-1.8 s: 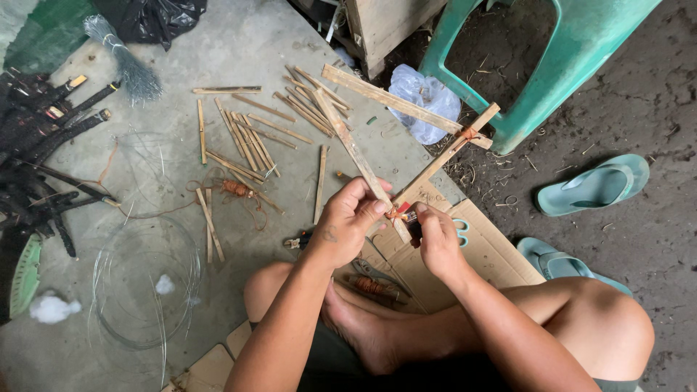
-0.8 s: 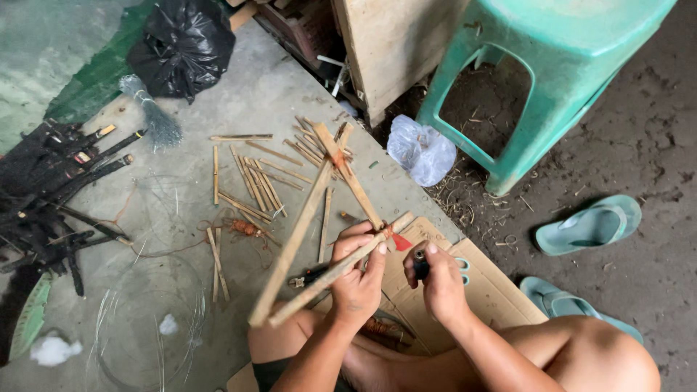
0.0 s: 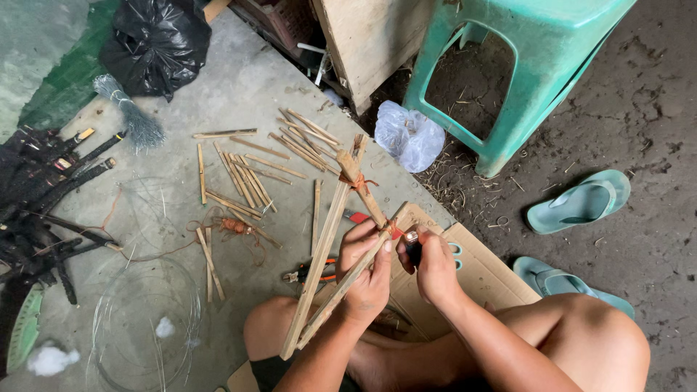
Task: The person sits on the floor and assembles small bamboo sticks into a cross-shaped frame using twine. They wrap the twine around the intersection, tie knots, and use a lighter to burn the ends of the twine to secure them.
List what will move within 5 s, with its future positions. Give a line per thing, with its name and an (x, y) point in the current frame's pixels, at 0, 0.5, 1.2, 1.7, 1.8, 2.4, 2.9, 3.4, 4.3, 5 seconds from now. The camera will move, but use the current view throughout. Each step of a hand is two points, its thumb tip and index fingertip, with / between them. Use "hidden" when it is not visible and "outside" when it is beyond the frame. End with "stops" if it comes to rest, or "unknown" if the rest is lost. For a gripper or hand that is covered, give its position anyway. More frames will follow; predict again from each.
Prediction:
triangular bamboo stick frame: (343, 240) (341, 239) (340, 238) (335, 236) (336, 235) (335, 235) (282, 204) (354, 279) (367, 247) (366, 239)
blue lighter: (413, 247) (411, 247) (411, 247) (415, 245) (414, 248) (450, 234) (414, 274) (409, 291) stops
left hand: (387, 244)/(374, 237) (386, 244)/(372, 235) (387, 245)/(373, 236) (385, 247)/(370, 239) (385, 246)/(371, 238) (387, 284)/(369, 267) (331, 224)/(322, 215) (400, 285)/(379, 267) (337, 269)/(340, 249) (361, 280)/(349, 247)
right hand: (425, 232)/(407, 249) (423, 233)/(405, 249) (424, 230)/(404, 248) (428, 227)/(408, 246) (426, 229)/(408, 249) (469, 210)/(447, 219) (415, 276)/(420, 260) (415, 233)/(403, 235) (399, 277)/(395, 276) (400, 265)/(392, 261)

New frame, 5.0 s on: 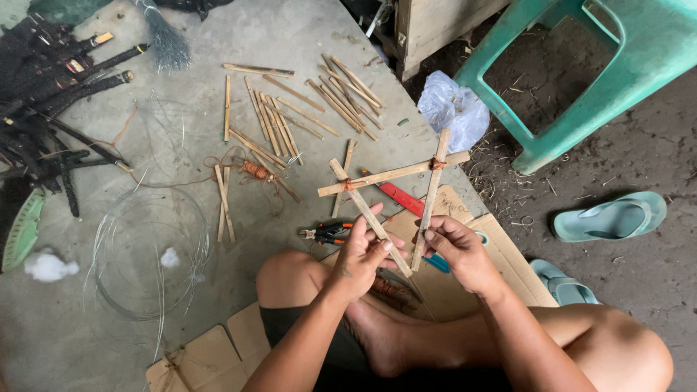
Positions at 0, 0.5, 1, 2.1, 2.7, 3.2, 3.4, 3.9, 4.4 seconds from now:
left hand: (389, 242)/(379, 206) (395, 237)/(389, 213) (396, 238)/(390, 221) (421, 254)/(391, 220) (419, 253)/(404, 234) (414, 241)/(411, 231) (412, 246)/(407, 235) (413, 249)/(408, 236) (408, 243)/(405, 231)
right hand: (429, 235)/(420, 229) (424, 239)/(421, 229) (421, 235)/(419, 230) (419, 239)/(413, 233) (419, 232)/(413, 235) (417, 233)/(418, 238) (413, 237)/(414, 242) (414, 238)/(414, 242) (433, 221)/(414, 238)

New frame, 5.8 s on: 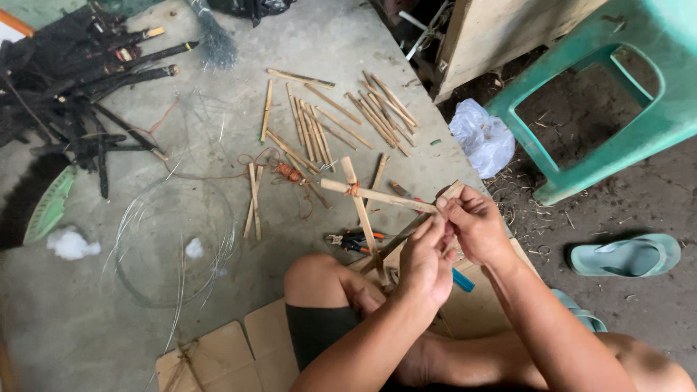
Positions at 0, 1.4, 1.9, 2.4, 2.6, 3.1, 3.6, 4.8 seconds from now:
triangular bamboo stick frame: (392, 218) (415, 272) (416, 275) (412, 271) (414, 272) (419, 282) (418, 284) (412, 269)
left hand: (441, 218)/(444, 215) (418, 234)/(411, 215) (417, 238)/(414, 221) (412, 233)/(408, 220) (413, 232)/(409, 220) (420, 243)/(413, 226) (414, 241)/(419, 234) (407, 244)/(413, 253)
right hand: (444, 201)/(443, 206) (424, 242)/(410, 239) (425, 248)/(408, 232) (420, 245)/(402, 235) (425, 245)/(404, 227) (424, 232)/(418, 226) (430, 231)/(423, 226) (421, 233)/(414, 225)

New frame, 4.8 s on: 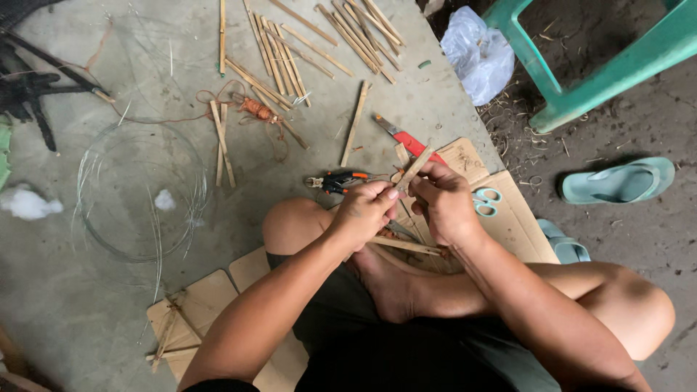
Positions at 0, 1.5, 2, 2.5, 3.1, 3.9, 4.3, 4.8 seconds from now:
triangular bamboo stick frame: (401, 218) (376, 161) (270, 154) (246, 174) (322, 183) (373, 201) stops
short strand of twine: hidden hidden hidden (388, 186) (416, 192) (434, 216) (419, 199) (420, 197)
left hand: (397, 192)/(402, 201) (405, 139)/(416, 134) (310, 126)/(317, 122) (290, 157)/(293, 164) (369, 179)/(370, 184) (408, 193)/(414, 195) stops
right hand: (414, 180)/(406, 170) (419, 125)/(417, 124) (319, 113)/(322, 111) (360, 209)/(366, 201) (442, 190)/(433, 181) (433, 188)/(430, 204) (429, 184)/(422, 191) (426, 180)/(424, 192)

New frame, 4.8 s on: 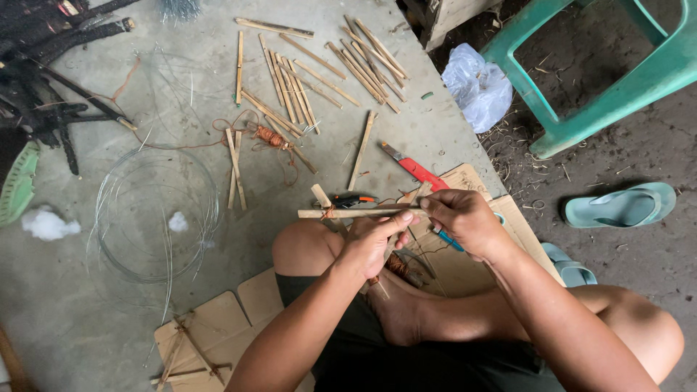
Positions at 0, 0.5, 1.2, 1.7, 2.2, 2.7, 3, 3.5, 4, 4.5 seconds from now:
triangular bamboo stick frame: (370, 229) (364, 219) (381, 232) (346, 204) (370, 225) (343, 198) (357, 221) (343, 216) (325, 193) (360, 242)
short strand of twine: (419, 220) (431, 213) (431, 236) (430, 226) (423, 220) (405, 224) (416, 229) (405, 224) (402, 215) (424, 246)
left hand: (409, 214)/(414, 213) (410, 223)/(410, 217) (426, 256)/(427, 246) (401, 205)/(400, 201) (417, 254)/(411, 238) (397, 205)/(390, 199) (400, 244)/(396, 231) (402, 235)/(401, 220) (369, 194)/(364, 186) (404, 282)/(401, 263)
right hand: (425, 203)/(424, 215) (462, 208)/(457, 198) (442, 227)/(436, 228) (444, 246)/(437, 241) (431, 204)/(425, 202) (409, 253)/(404, 251) (428, 225)/(425, 225) (416, 229)/(412, 227) (426, 236)/(421, 238) (452, 215)/(452, 217)

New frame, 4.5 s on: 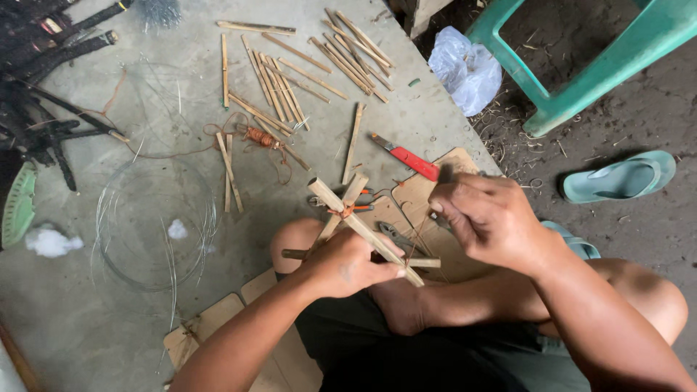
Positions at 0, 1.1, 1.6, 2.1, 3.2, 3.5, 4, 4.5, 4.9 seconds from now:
triangular bamboo stick frame: (354, 237) (324, 207) (350, 232) (329, 206) (339, 222) (331, 217) (338, 222) (364, 232) (348, 201)
short strand of twine: (416, 236) (392, 226) (410, 237) (390, 219) (392, 226) (393, 239) (384, 250) (390, 255) (401, 234)
orange twine spool on a stick: hidden hidden hidden (403, 271) hidden hidden (454, 243) hidden hidden
left hand: (401, 274)/(398, 255) (378, 214)/(371, 202) (404, 269)/(401, 251) (387, 213)/(384, 208) (378, 226)/(381, 228) (377, 227)/(374, 222) (378, 255)/(372, 243) (389, 278)/(385, 263) (390, 227)/(373, 221)
right hand: (441, 203)/(442, 205) (413, 245)/(406, 242) (420, 223)/(417, 222) (397, 232)/(391, 231) (411, 232)/(406, 236) (415, 238)/(408, 239) (404, 279)/(390, 266) (401, 263)/(399, 261) (407, 240)/(415, 239)

